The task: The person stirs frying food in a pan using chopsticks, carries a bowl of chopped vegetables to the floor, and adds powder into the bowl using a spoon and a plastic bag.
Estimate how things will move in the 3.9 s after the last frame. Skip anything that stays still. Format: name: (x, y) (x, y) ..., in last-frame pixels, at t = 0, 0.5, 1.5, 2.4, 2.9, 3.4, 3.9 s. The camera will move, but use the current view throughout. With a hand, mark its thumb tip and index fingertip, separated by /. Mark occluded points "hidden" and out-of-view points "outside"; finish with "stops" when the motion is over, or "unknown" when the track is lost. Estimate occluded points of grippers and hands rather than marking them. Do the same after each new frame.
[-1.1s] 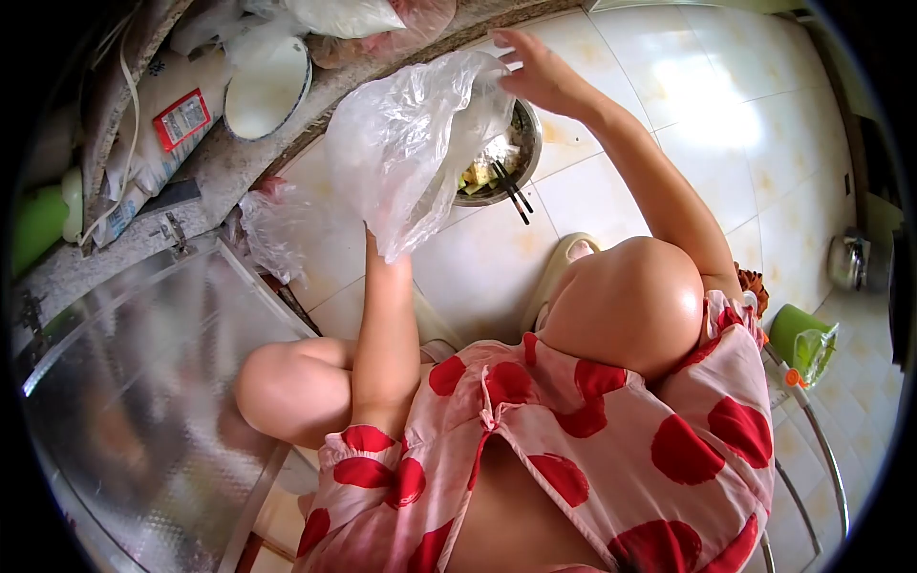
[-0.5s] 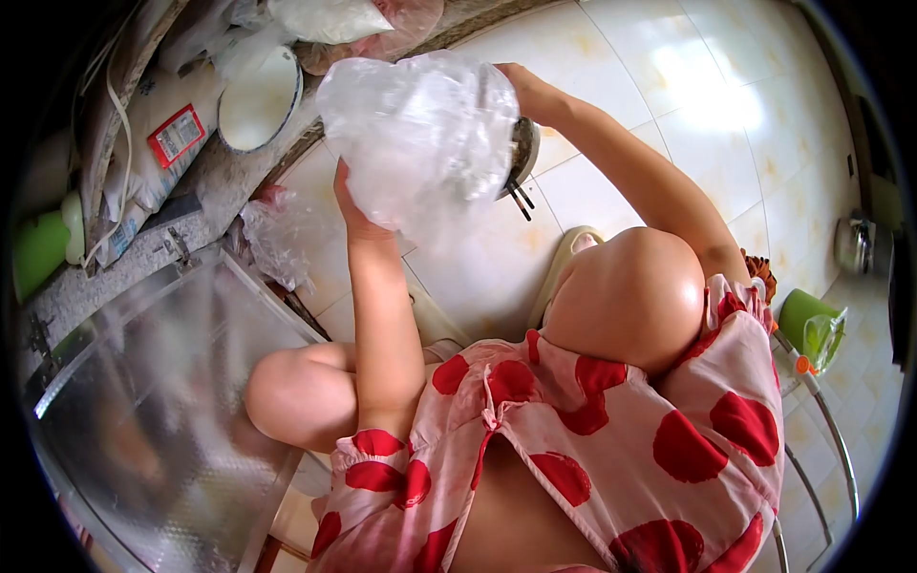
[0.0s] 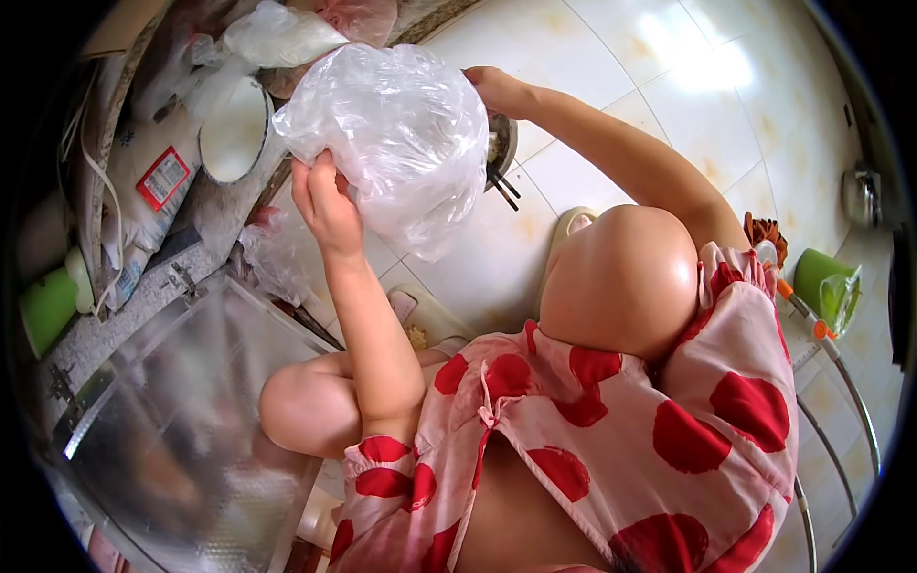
clear plastic bag: (393, 140) (391, 144) (360, 139) (425, 154) (418, 114) (815, 168) (867, 293)
left hand: (319, 152)/(322, 118) (322, 155)/(325, 127) (356, 163)/(362, 141) (382, 128)/(392, 107) (395, 107)/(404, 88) (458, 72)/(459, 61) (392, 79)/(396, 80)
right hand: (446, 91)/(448, 93) (458, 94)/(455, 97) (397, 106)/(396, 91) (425, 135)/(423, 128) (433, 131)/(421, 52) (815, 184)/(820, 163) (817, 218)/(821, 214)

